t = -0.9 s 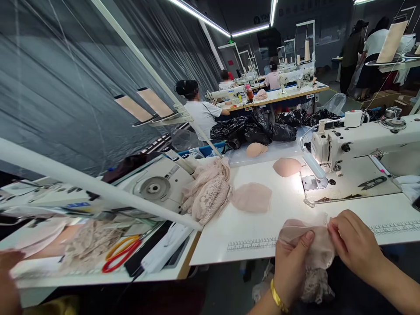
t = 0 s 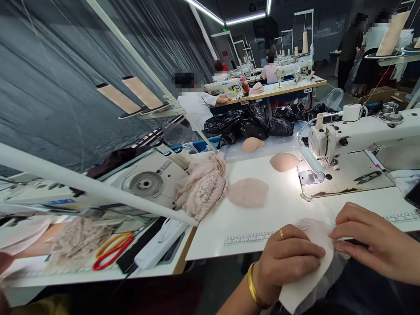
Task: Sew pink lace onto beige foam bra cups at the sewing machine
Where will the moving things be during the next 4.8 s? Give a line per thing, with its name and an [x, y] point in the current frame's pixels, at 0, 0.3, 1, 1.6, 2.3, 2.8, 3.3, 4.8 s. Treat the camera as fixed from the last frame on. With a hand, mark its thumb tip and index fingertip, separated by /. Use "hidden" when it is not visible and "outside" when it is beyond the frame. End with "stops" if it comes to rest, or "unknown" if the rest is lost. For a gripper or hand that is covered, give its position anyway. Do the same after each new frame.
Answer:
beige foam bra cup with pink lace: [314, 261] [313, 263] [318, 268] [315, 263] [308, 207] [316, 185] [316, 188] [313, 185]
left hand: [316, 263]/[332, 271] [318, 267]/[328, 277] [321, 275]/[333, 293] [320, 271]/[332, 271] [314, 228]/[318, 216] [297, 194]/[306, 188] [301, 190]/[310, 188] [298, 189]/[310, 185]
right hand: [344, 244]/[333, 242] [336, 246]/[335, 254] [342, 259]/[350, 265] [338, 274]/[329, 240] [327, 209]/[326, 211] [329, 178]/[317, 179] [334, 182]/[316, 182] [332, 177]/[323, 174]

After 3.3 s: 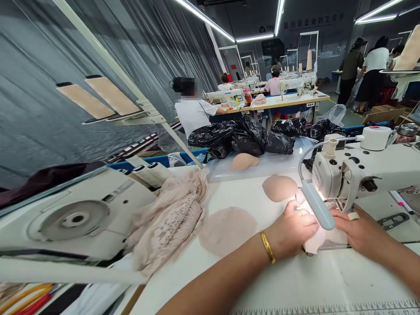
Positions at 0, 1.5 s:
right hand: [349, 225]/[324, 222] [346, 218]/[334, 212]

